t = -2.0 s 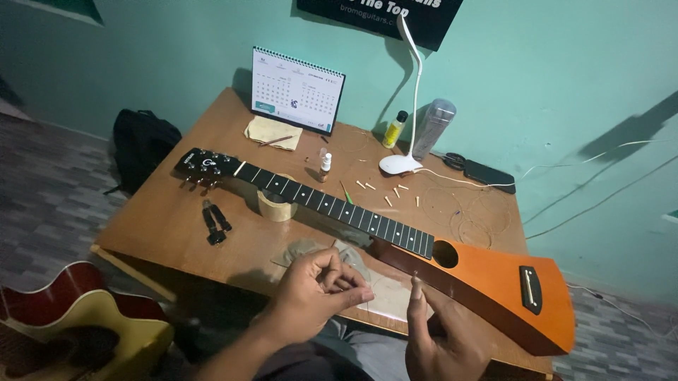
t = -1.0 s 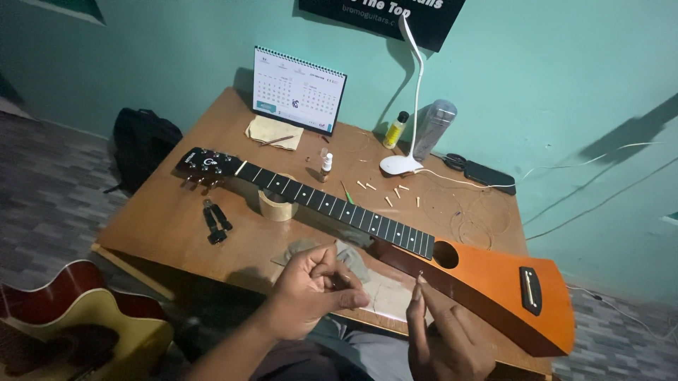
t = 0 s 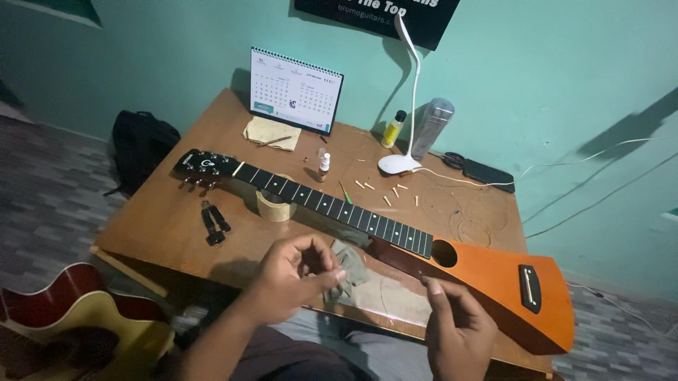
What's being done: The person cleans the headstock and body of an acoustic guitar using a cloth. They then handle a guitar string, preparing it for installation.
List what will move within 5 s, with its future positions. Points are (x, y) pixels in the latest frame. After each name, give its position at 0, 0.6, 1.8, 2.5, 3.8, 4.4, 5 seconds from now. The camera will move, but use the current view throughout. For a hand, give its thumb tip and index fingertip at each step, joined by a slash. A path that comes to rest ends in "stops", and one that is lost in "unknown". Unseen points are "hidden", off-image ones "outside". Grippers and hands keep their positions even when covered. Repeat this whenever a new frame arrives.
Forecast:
thin metal guitar string: (373, 277) (369, 269) (352, 274) (352, 278) (401, 317) (392, 333) (377, 324)
left hand: (343, 273)/(328, 271) (323, 252)/(316, 247) (244, 226)/(241, 237) (233, 236)/(233, 241) (378, 285)/(361, 296) (404, 319)/(385, 340) (409, 335)/(397, 350)
right hand: (432, 283)/(423, 280) (419, 282)/(407, 286) (449, 305)/(442, 308) (491, 349)/(483, 349) (439, 330)/(431, 329) (419, 314)/(416, 321) (410, 308)/(406, 310)

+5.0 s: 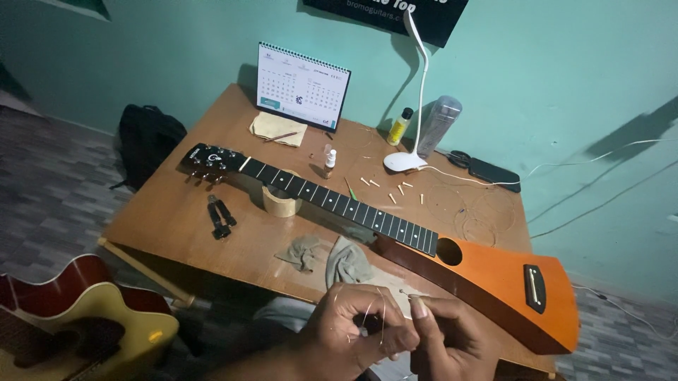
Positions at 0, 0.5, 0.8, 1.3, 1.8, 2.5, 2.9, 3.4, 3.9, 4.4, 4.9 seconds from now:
thin metal guitar string: (383, 321) (392, 302) (389, 294) (383, 295) (391, 308) (381, 291) (385, 296) (385, 302) (392, 323) stops
left hand: (418, 332)/(404, 347) (371, 297)/(377, 288) (358, 280)/(361, 286) (328, 246)/(326, 258) (396, 307)/(385, 308) (375, 300)/(369, 289) (359, 302)/(361, 297) (334, 309)/(327, 299) (362, 286)/(365, 316) (368, 305)/(377, 337) (367, 305)/(380, 339)
right hand: (416, 306)/(412, 308) (425, 297)/(421, 302) (430, 293)/(426, 297) (450, 288)/(444, 292) (403, 296)/(400, 293) (406, 295)/(405, 289) (420, 289)/(418, 284) (436, 283)/(431, 279) (461, 279)/(448, 281) (441, 278)/(430, 284) (444, 276)/(432, 281)

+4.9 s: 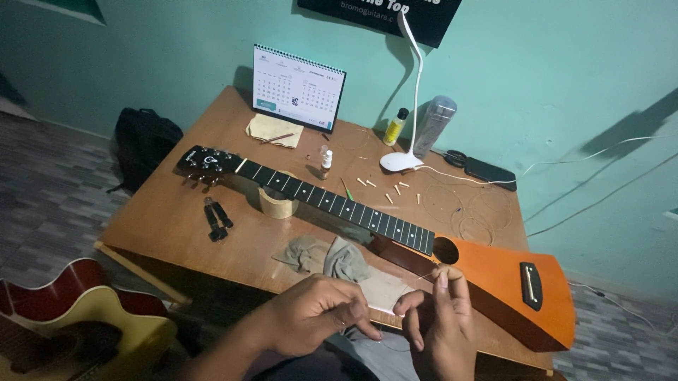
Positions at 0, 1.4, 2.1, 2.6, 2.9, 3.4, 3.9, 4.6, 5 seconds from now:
thin metal guitar string: (388, 323) (391, 327) (394, 330) (384, 329) (389, 338) (384, 305) (381, 300) (387, 317) (390, 313)
left hand: (366, 304)/(380, 337) (373, 312)/(392, 341) (374, 327)/(388, 349) (379, 337)/(386, 348) (377, 361)/(379, 352) (344, 263)/(342, 271) (349, 272)/(345, 261) (376, 292)/(396, 281) (387, 308)/(402, 290)
right hand: (442, 275)/(431, 279) (403, 284)/(418, 313) (430, 272)/(445, 296) (408, 278)/(423, 304) (411, 277)/(427, 304) (465, 277)/(452, 277) (443, 276)/(443, 299) (434, 274)/(428, 297) (425, 279)/(420, 295)

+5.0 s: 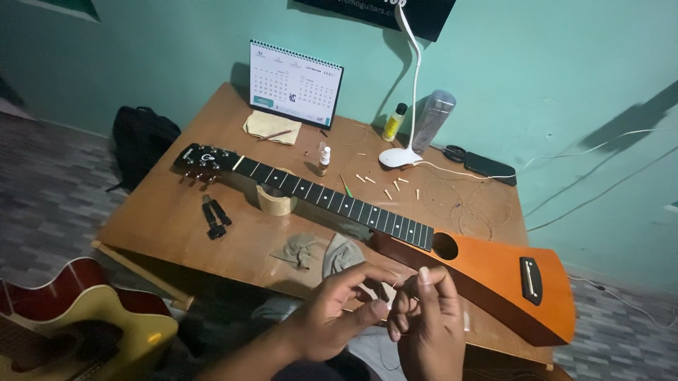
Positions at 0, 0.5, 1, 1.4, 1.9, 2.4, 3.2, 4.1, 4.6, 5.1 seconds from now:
thin metal guitar string: (388, 309) (380, 317) (376, 325) (365, 321) (382, 307) (388, 307) (384, 306) (386, 311) (382, 309) (380, 307)
left hand: (384, 304)/(400, 286) (394, 337)/(394, 317) (395, 344)/(371, 321) (370, 323)/(377, 331) (364, 302)/(361, 296) (348, 281)/(334, 289) (377, 312)/(381, 311) (357, 311)/(383, 306) (380, 298)/(372, 303) (382, 319)/(363, 267)
right hand: (424, 274)/(418, 290) (404, 271)/(404, 297) (390, 275)/(394, 298) (388, 275)/(389, 296) (421, 271)/(418, 294) (457, 267)/(448, 291) (407, 275)/(400, 291) (404, 271)/(402, 291) (398, 273)/(400, 292) (395, 272)/(398, 295)

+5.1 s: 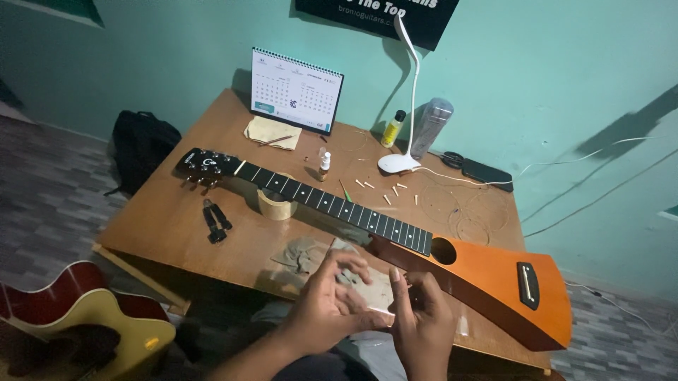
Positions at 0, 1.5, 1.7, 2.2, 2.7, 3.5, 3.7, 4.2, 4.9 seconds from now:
thin metal guitar string: (381, 309) (380, 292) (381, 295) (362, 323) (365, 306) (375, 301) (381, 300) (376, 307) (360, 295)
left hand: (383, 321)/(364, 270) (327, 263)/(334, 266) (337, 263)/(346, 270) (360, 354)/(363, 373) (347, 295)/(375, 310) (349, 296)/(359, 290) (336, 285)/(349, 279) (360, 309)/(374, 317) (355, 292)/(365, 301)
right hand: (395, 275)/(399, 298) (440, 272)/(430, 292) (439, 278)/(429, 293) (364, 298)/(371, 311) (377, 283)/(375, 298) (403, 279)/(405, 299) (438, 273)/(433, 289) (404, 280)/(401, 294) (380, 277)/(380, 296)

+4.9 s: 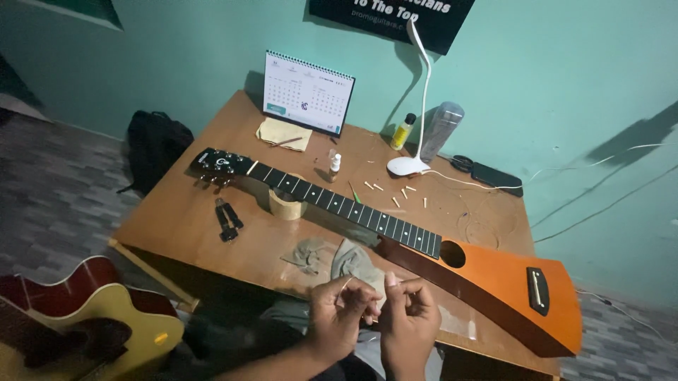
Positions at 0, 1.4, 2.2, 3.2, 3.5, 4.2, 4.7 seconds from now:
thin metal guitar string: (371, 296) (381, 290) (371, 297) (391, 290) (381, 296) (380, 300) (338, 331)
left hand: (368, 292)/(377, 302) (330, 266)/(333, 262) (369, 296)/(356, 312) (317, 313)/(351, 285) (351, 311)/(365, 290) (382, 324)/(383, 296) (361, 266)/(361, 292)
right hand: (391, 278)/(391, 297) (435, 279)/(427, 286) (373, 287)/(377, 305) (445, 275)/(439, 290) (401, 282)/(398, 291) (385, 296)/(381, 295) (417, 298)/(391, 282)

